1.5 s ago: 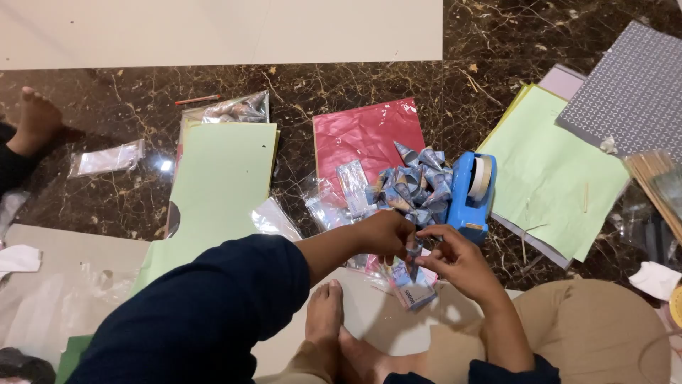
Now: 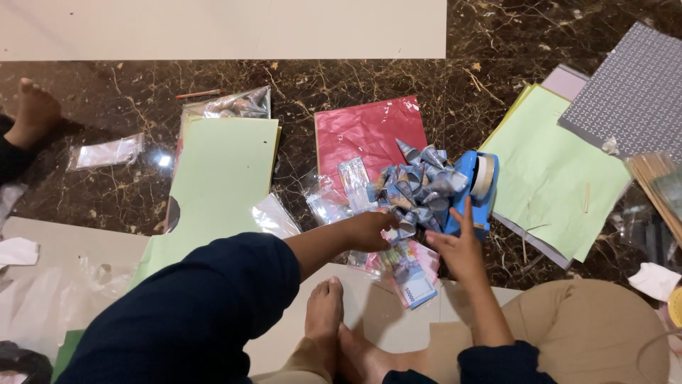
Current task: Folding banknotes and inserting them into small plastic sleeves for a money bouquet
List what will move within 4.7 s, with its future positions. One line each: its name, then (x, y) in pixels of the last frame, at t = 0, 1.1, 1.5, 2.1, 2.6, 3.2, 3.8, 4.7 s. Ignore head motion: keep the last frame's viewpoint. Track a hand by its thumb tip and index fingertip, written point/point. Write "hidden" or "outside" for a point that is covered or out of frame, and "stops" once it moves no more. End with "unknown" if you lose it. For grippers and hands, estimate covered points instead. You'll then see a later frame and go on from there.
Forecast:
blue 50,000 rupiah banknote: (410, 277) (411, 232) (408, 205) (417, 202) (423, 209) (433, 215) (437, 224) (427, 223)
left hand: (389, 247)/(397, 228) (404, 246)/(387, 235) (395, 213)/(390, 207) (393, 195)/(398, 197) (401, 209)/(406, 204) (403, 214)/(412, 204) (415, 235)/(420, 215) (417, 232)/(411, 210)
right hand: (431, 240)/(474, 203) (425, 239)/(432, 227) (390, 256)/(407, 229) (426, 237)/(417, 231) (432, 234)/(427, 224) (441, 233)/(439, 226) (442, 237)/(441, 232) (440, 234)/(439, 238)

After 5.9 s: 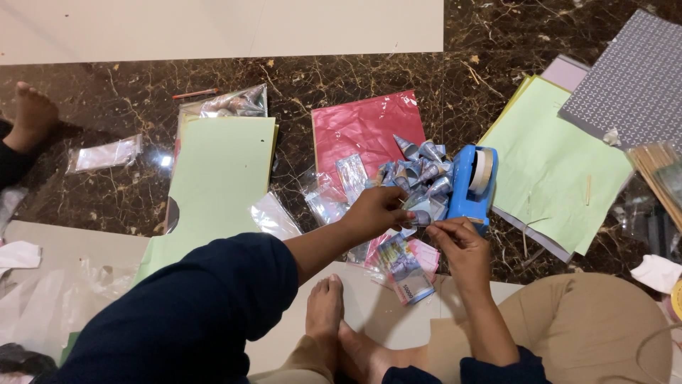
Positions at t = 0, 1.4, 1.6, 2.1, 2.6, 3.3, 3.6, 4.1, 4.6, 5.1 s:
blue 50,000 rupiah banknote: (423, 215) (429, 226) (429, 226) (425, 230) (413, 246) (415, 265) (410, 254) (408, 255) (414, 223) (411, 196)
left hand: (411, 214)/(408, 204) (408, 243)/(417, 233) (407, 241)/(418, 233) (412, 238)/(425, 226) (413, 247)/(414, 246) (411, 260)/(409, 253) (405, 252)/(406, 249) (406, 249)/(406, 251) (409, 218)/(409, 222) (418, 180)/(420, 182)
right hand: (432, 228)/(434, 224) (438, 233)/(461, 197) (438, 233)/(466, 194) (432, 244)/(460, 197) (421, 253)/(434, 210) (422, 259)/(443, 213) (431, 244)/(451, 210) (481, 212)/(484, 214) (485, 228)/(487, 231) (479, 229)/(482, 230)

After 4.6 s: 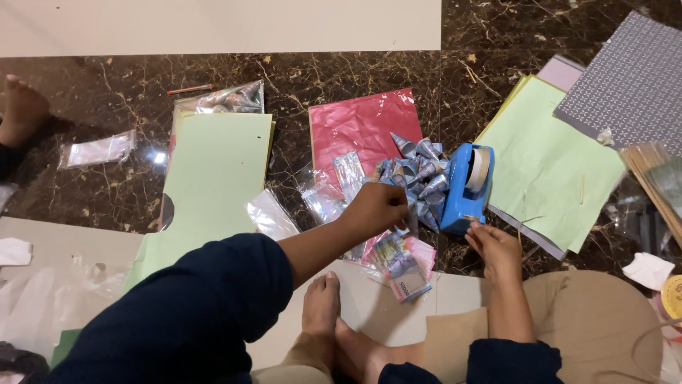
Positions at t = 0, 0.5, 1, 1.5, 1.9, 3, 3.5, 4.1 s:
blue 50,000 rupiah banknote: (410, 218) (407, 191) (389, 200) (415, 233) (421, 233) (431, 223) (437, 232) (404, 214)
left hand: (405, 213)/(405, 217) (415, 175)/(416, 177) (393, 186)/(395, 188) (418, 230)/(418, 230) (421, 227)/(421, 229) (425, 229)/(426, 229) (439, 242)/(437, 242) (405, 227)/(401, 233)
right hand: (477, 224)/(479, 227) (472, 225)/(474, 226) (454, 243)/(454, 242) (432, 227)/(433, 222) (435, 226)/(438, 221) (433, 229)/(437, 213) (447, 221)/(444, 223) (422, 234)/(419, 231)

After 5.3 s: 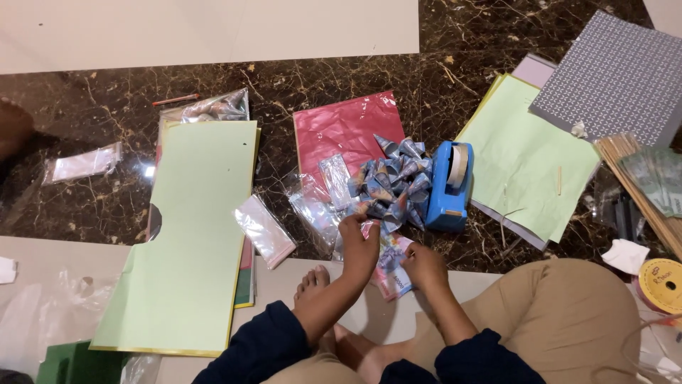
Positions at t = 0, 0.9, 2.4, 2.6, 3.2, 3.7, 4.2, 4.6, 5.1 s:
blue 50,000 rupiah banknote: (395, 263) (425, 219) (391, 226) (387, 221) (399, 216) (408, 221) (420, 226) (412, 228) (411, 233)
left hand: (377, 224)/(366, 217) (377, 225)/(366, 218) (380, 226)/(382, 222) (374, 226)/(381, 221) (387, 223)/(391, 218) (385, 223)/(393, 224) (402, 234)/(402, 232) (415, 245)/(401, 220) (405, 236)/(397, 228)
right hand: (404, 265)/(408, 262) (436, 226)/(440, 223) (411, 239)/(422, 218) (377, 276)/(387, 244) (417, 239)/(408, 234) (422, 242)/(419, 228) (429, 243)/(427, 228) (428, 242)/(429, 237) (420, 237)/(420, 241)

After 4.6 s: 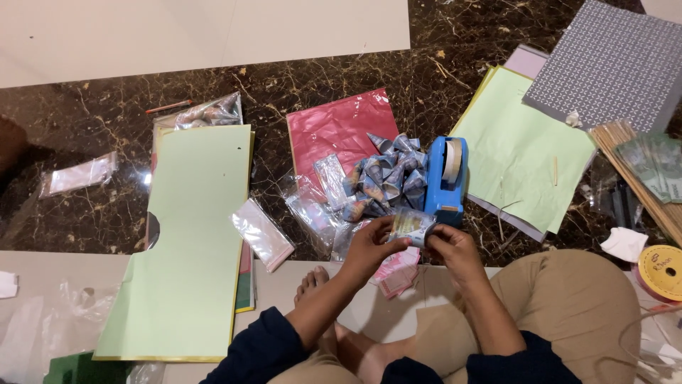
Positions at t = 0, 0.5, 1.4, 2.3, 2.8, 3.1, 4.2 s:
left hand: (415, 244)/(400, 220) (405, 235)/(397, 227) (392, 226)/(388, 226) (396, 232)/(387, 224) (401, 239)/(391, 229) stops
right hand: (429, 240)/(429, 235) (420, 236)/(420, 240) (408, 249)/(416, 233) (411, 242)/(416, 235) (406, 236)/(420, 217) (436, 223)/(441, 212) (426, 229)/(429, 219)

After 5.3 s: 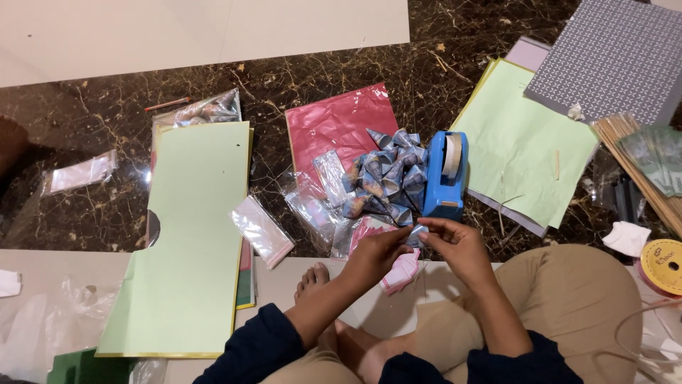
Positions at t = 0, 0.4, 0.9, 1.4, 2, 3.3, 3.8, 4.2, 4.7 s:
blue 50,000 rupiah banknote: (416, 235) (414, 235) (406, 254) (396, 248) (391, 236) (379, 232) (388, 238) stops
left hand: (410, 251)/(412, 230) (406, 246)/(410, 228) (392, 258)/(403, 258) (397, 252)/(391, 254) (393, 241)/(391, 244) (379, 227)/(383, 231) (386, 231)/(387, 233) stops
right hand: (421, 238)/(421, 221) (419, 247)/(423, 206) (418, 263)/(406, 235) (450, 199)/(460, 199) (462, 191)/(465, 194) (413, 226)/(414, 220) (398, 232)/(401, 229) (399, 231)/(402, 227) (394, 234)/(400, 224)

